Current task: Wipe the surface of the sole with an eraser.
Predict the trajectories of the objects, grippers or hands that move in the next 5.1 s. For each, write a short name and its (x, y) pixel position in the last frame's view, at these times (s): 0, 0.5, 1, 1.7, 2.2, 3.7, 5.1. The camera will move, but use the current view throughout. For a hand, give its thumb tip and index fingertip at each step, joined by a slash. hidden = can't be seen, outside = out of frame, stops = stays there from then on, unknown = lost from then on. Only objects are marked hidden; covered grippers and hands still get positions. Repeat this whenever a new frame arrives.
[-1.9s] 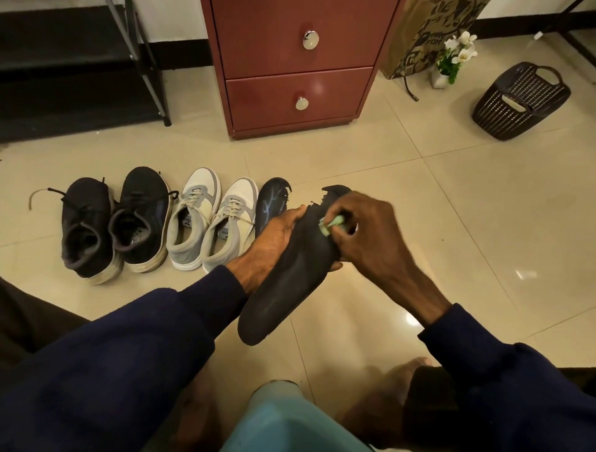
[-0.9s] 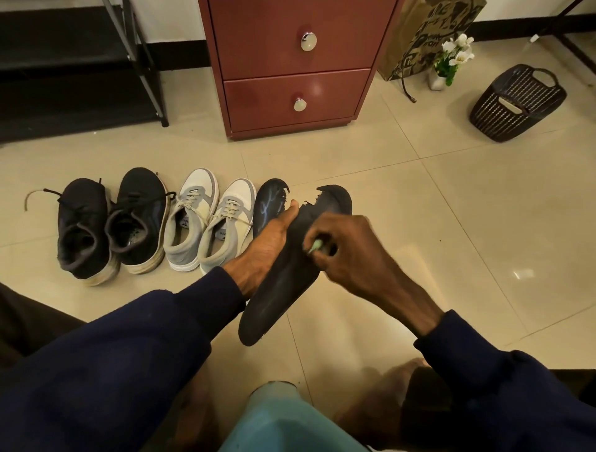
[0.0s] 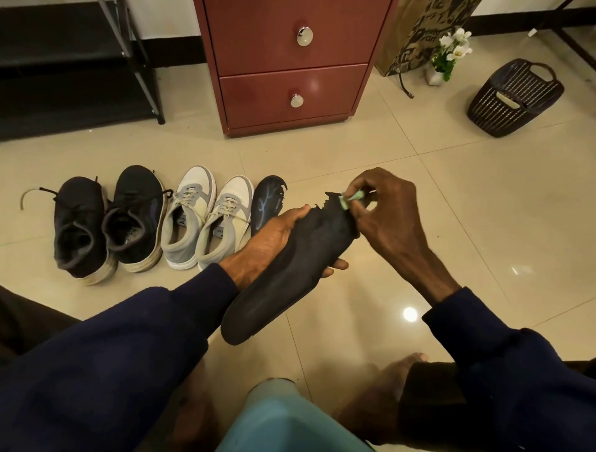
small green eraser: (351, 199) (345, 209) (313, 245) (331, 220) (315, 229) (334, 220) (318, 235)
left hand: (312, 210)/(342, 235) (303, 202)/(333, 219) (294, 198)/(321, 213) (296, 197)/(325, 213) (298, 200)/(323, 217) (299, 197)/(328, 217) (300, 201)/(328, 219)
right hand: (358, 202)/(350, 196) (344, 223)/(331, 217) (320, 250)/(309, 249) (327, 232)/(317, 228) (320, 236)/(310, 233) (330, 234)/(318, 230) (332, 236)/(322, 231)

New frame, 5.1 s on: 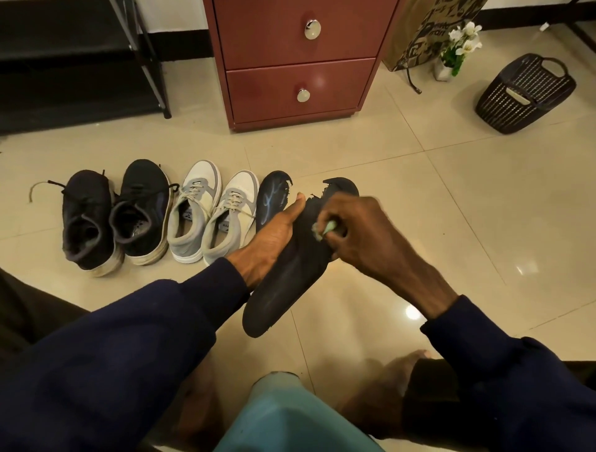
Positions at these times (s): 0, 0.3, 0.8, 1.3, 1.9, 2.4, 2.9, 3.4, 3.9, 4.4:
plain black insole: (297, 259) (296, 262) (297, 261) (299, 259) (307, 241) (308, 206) (295, 208) (297, 232) (306, 209) (303, 205)
small green eraser: (325, 229) (319, 243) (331, 218) (348, 210) (325, 226) (293, 256) (304, 244) (326, 205) (293, 252) (294, 258)
left hand: (307, 195)/(335, 214) (307, 196)/(330, 214) (315, 196)/(351, 218) (302, 193)/(332, 210) (309, 195)/(335, 215) (297, 189)/(317, 208) (286, 182)/(304, 195) (306, 202)/(316, 209) (298, 180)/(322, 198) (285, 176)/(318, 189)
right hand: (339, 231)/(328, 226) (330, 247)/(314, 248) (346, 217)/(334, 214) (354, 222)/(343, 212) (326, 233)/(315, 230) (298, 261)/(290, 260) (309, 246)/(303, 245) (320, 209)/(323, 204) (298, 258)/(289, 257) (302, 250)/(298, 247)

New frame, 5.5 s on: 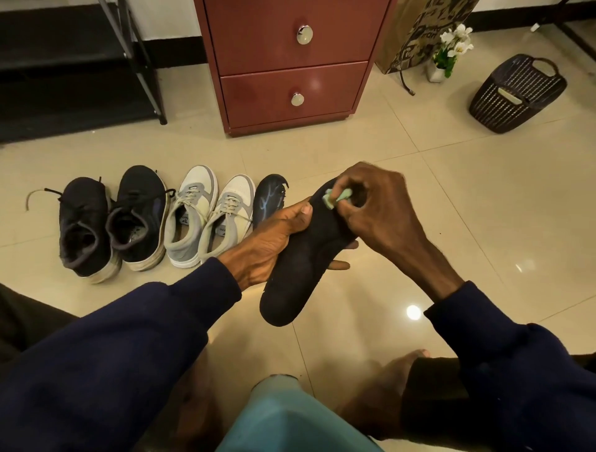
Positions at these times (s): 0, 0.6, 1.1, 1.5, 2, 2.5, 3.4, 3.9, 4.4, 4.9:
plain black insole: (310, 250) (278, 247) (280, 237) (307, 221) (321, 182) (302, 184) stops
black insole with blue scribble: (267, 201) (267, 201) (267, 201) (267, 201) (267, 201) (284, 189) (307, 178) (321, 22) (303, 123) (307, 142)
small green eraser: (337, 197) (308, 215) (304, 228) (336, 209) (363, 203) (349, 212) (320, 195) (319, 137) (311, 191) (291, 232)
left hand: (314, 214)/(336, 211) (299, 203)/(318, 202) (287, 193)/(309, 200) (327, 201)/(310, 198) (333, 213)/(301, 193) (287, 216)/(280, 206) (310, 219)/(318, 194) (305, 107)/(343, 125) (301, 163)/(332, 181) (305, 184)/(326, 196)
right hand: (345, 202)/(337, 199) (314, 222)/(305, 221) (313, 230)/(307, 227) (338, 211)/(335, 209) (363, 206)/(359, 203) (345, 212)/(346, 211) (316, 197)/(319, 192) (316, 147)/(316, 129) (319, 199)/(306, 190) (308, 231)/(296, 226)

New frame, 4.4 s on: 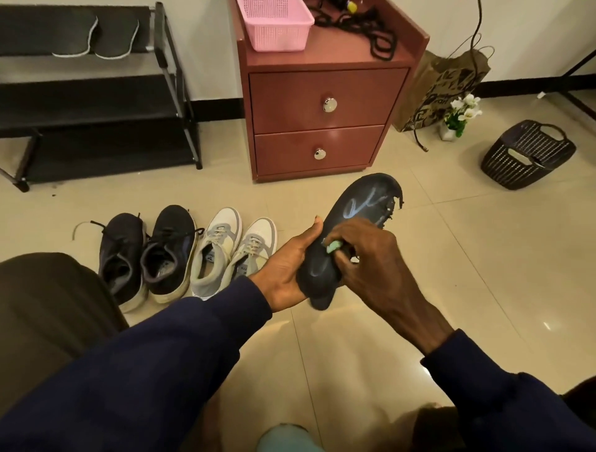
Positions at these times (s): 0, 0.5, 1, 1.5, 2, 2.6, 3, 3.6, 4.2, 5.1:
black insole with blue scribble: (345, 228) (343, 231) (334, 244) (336, 247) (331, 251) (332, 255) (335, 258) (330, 262) stops
small green eraser: (333, 246) (312, 281) (338, 268) (322, 280) (324, 284) (313, 293) (310, 296) (342, 269) (331, 282) (339, 272)
left hand: (325, 221)/(352, 238) (327, 237)/(345, 249) (319, 245)/(342, 254) (318, 246)/(341, 259) (317, 249)/(341, 260) (314, 249)/(342, 260) (319, 253)/(343, 265) (323, 256)/(345, 262) (317, 255)/(340, 264) (322, 260)/(342, 265)
right hand: (340, 253)/(329, 245) (328, 280)/(317, 276) (344, 276)/(337, 267) (324, 294)/(315, 287) (331, 288)/(321, 283) (323, 301)/(311, 294) (318, 301)/(308, 297) (350, 275)/(340, 269) (338, 286)/(329, 281) (338, 285)/(328, 281)

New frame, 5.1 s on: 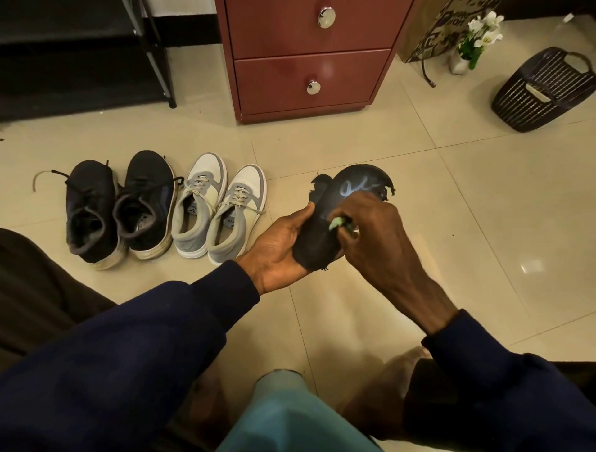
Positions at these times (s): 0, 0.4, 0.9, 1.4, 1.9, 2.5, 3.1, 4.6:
small green eraser: (336, 223) (320, 240) (328, 237) (340, 227) (315, 251) (341, 219) (319, 244) (329, 230)
left hand: (317, 209)/(340, 215) (315, 210)/(338, 218) (316, 214)/(339, 220) (318, 213)/(342, 219) (317, 215)/(341, 223) (322, 214)/(342, 217) (319, 218)/(339, 227) (320, 222)/(342, 227)
right hand: (335, 238)/(324, 233) (325, 251)/(314, 247) (335, 241)/(325, 238) (337, 237)/(329, 235) (322, 258)/(311, 256) (351, 225)/(342, 219) (324, 249)/(314, 246) (341, 228)/(331, 223)

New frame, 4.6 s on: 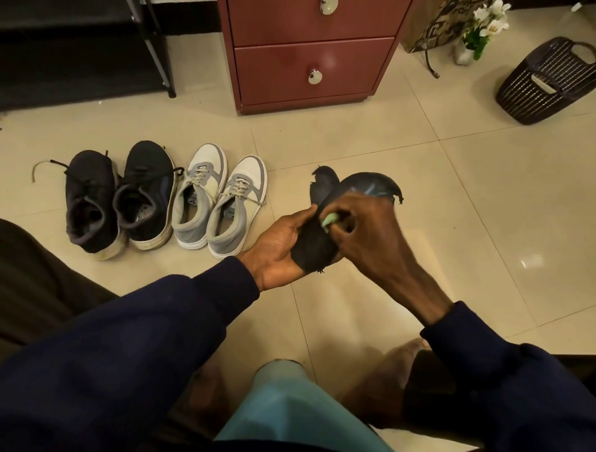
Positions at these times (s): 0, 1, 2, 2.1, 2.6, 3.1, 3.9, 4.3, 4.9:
small green eraser: (330, 220) (329, 217) (362, 206) (339, 222) (322, 228) (347, 207) (349, 207) (333, 217) (310, 252)
right hand: (342, 219)/(332, 214) (329, 228)/(321, 222) (361, 215)/(353, 207) (342, 229)/(333, 223) (332, 225)/(326, 221) (352, 210)/(345, 206) (354, 208)/(348, 205) (340, 219)/(334, 216) (320, 255)/(308, 253)

